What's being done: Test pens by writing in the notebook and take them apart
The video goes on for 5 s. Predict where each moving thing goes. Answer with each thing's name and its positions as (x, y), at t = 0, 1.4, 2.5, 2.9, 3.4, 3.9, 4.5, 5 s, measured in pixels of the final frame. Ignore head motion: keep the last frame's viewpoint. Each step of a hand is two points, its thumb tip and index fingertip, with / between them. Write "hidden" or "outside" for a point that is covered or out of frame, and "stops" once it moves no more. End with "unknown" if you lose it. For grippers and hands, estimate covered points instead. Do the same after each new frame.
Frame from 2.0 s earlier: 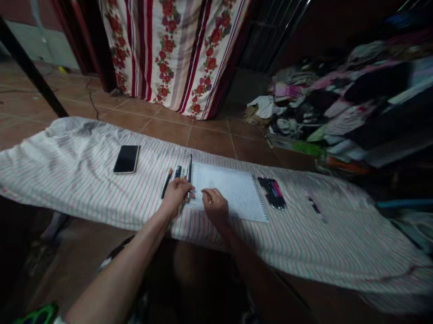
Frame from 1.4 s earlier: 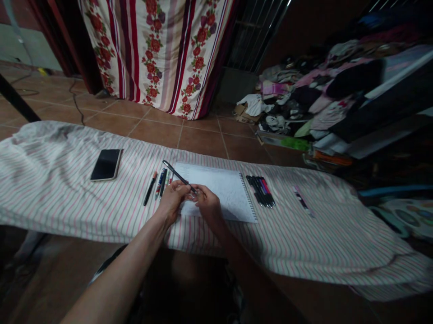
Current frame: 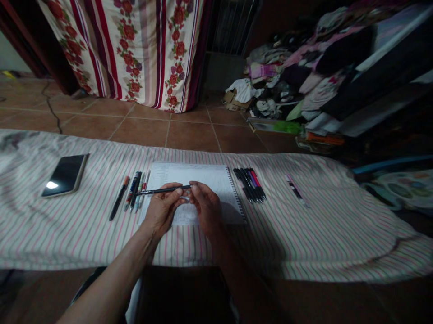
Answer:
small silver pen tip: (190, 186) (192, 184) (191, 184) (193, 183) (197, 182) (199, 189) stops
left hand: (184, 191)/(180, 186) (186, 188)/(181, 185) (184, 188)/(180, 185) (184, 187)/(179, 184) stops
right hand: (194, 186)/(190, 184) (193, 184)/(193, 182) (193, 182)/(192, 186) (196, 183)/(194, 181) (202, 180)/(199, 178) (198, 190)/(195, 189) (199, 192)/(197, 189) (200, 187)/(197, 187)

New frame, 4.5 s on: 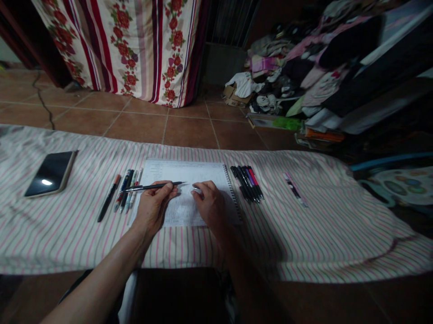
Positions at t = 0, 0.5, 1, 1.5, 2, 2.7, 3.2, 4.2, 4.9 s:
black pen barrel: (153, 186) (152, 186) (160, 189) (180, 179) (185, 194) (185, 194) (178, 195) (177, 194) (181, 194)
left hand: (173, 185)/(171, 183) (174, 184)/(171, 182) (183, 189)/(179, 185) (189, 206)/(193, 201) (178, 205)/(184, 191) (181, 205)/(182, 193) (175, 204)/(176, 193) (173, 203)/(174, 192) (176, 203)/(179, 192)
right hand: (194, 191)/(191, 187) (194, 186)/(192, 186) (190, 186)/(189, 186) (207, 178)/(204, 181) (198, 186)/(197, 188) (206, 181)/(204, 185) (226, 175)/(225, 177) (213, 179)/(214, 181) (196, 189)/(195, 185)

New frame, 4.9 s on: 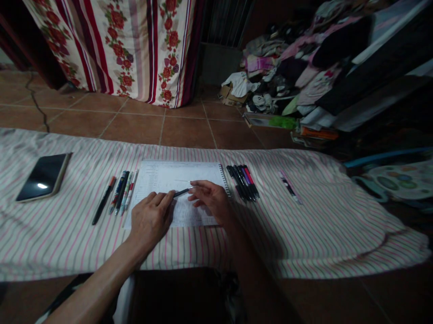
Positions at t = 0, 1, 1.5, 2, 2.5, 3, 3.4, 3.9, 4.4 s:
black pen barrel: (177, 194) (175, 193) (177, 194) (162, 190) (149, 192) (152, 198) (138, 198) (125, 256) hidden
thin pen ink refill: (189, 182) (189, 182) (189, 182) (189, 182) (191, 183) (186, 184) (184, 180) (161, 286) hidden
left hand: (172, 204)/(175, 192) (167, 196)/(170, 189) (174, 201)/(173, 196) (165, 200)/(166, 193) (151, 202)/(154, 198) (152, 211)/(159, 204) (138, 210)/(147, 203) (120, 294)/(139, 262) unknown
right hand: (191, 189)/(190, 185) (194, 186)/(194, 190) (195, 182)/(192, 185) (207, 180)/(206, 175) (216, 188)/(213, 182) (206, 185)/(206, 178) (207, 184)/(205, 184) (201, 238)/(196, 225) unknown

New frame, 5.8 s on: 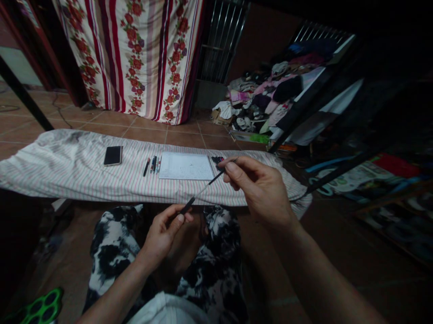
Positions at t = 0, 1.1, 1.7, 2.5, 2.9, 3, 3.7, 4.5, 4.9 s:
black pen barrel: (185, 209) (181, 206) (176, 201) (179, 198) (177, 196) (177, 195) (180, 210) (180, 217) (180, 215)
small silver pen tip: (191, 165) (191, 165) (191, 165) (190, 162) (191, 164) (190, 166) (198, 187) (193, 198) (191, 200)
thin pen ink refill: (210, 183) (189, 191) hidden hidden hidden hidden hidden hidden hidden
left hand: (187, 214)/(190, 211) (184, 212)/(187, 211) (180, 204)/(182, 204) (178, 199)/(182, 201) (179, 197)/(182, 199) (179, 197)/(181, 199) (183, 217)/(184, 213) (185, 225)/(186, 223) (184, 224)/(185, 221)
right hand: (224, 163)/(219, 167) (187, 194)/(183, 186) (191, 181)/(188, 180) (192, 164)/(190, 165) (191, 166)/(190, 165) (189, 166)/(189, 165) (198, 189)/(196, 186) (193, 200)/(190, 194) (190, 202)/(188, 197)

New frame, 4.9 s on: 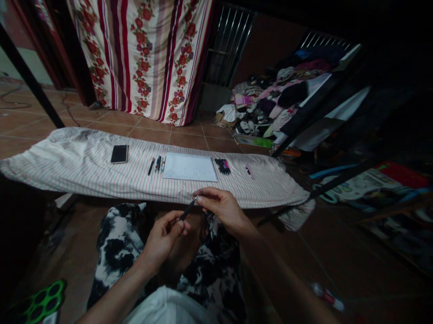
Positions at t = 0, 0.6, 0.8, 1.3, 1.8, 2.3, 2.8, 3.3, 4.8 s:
black pen barrel: (185, 212) (183, 213) (182, 214) (181, 215) (179, 218) (178, 218) (179, 218) (180, 219) (174, 206)
left hand: (189, 221)/(190, 219) (186, 220)/(188, 219) (184, 220)/(187, 219) (181, 222)/(186, 219) (180, 224)/(186, 216) (178, 224)/(185, 216) (181, 224)/(186, 220) (179, 225)/(186, 220) (177, 207)/(180, 205)
right hand: (196, 200)/(194, 195) (194, 203)/(192, 198) (193, 203)/(190, 198) (195, 206)/(191, 206) (194, 206)/(197, 211) (191, 200)/(205, 216) (197, 206)/(190, 203) (197, 208)/(193, 209) unknown

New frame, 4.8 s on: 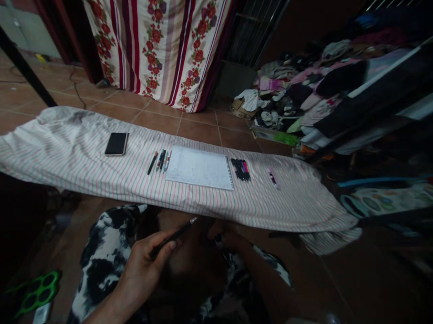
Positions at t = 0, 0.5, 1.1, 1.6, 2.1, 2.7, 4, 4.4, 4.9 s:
black pen barrel: (173, 237) (181, 223) (178, 252) (191, 278) (194, 279) (190, 284) (184, 268) (186, 275) (184, 274)
small silver pen tip: hidden hidden hidden (214, 254) (219, 254) (218, 262) hidden (212, 259) (208, 256)
left hand: (176, 241)/(181, 234) (182, 227)/(186, 220) (184, 259)/(189, 249) (195, 291)/(203, 277) (202, 300)/(207, 283) (195, 307)/(203, 287) (187, 276)/(194, 263) (191, 288)/(197, 276) (188, 286)/(195, 270)

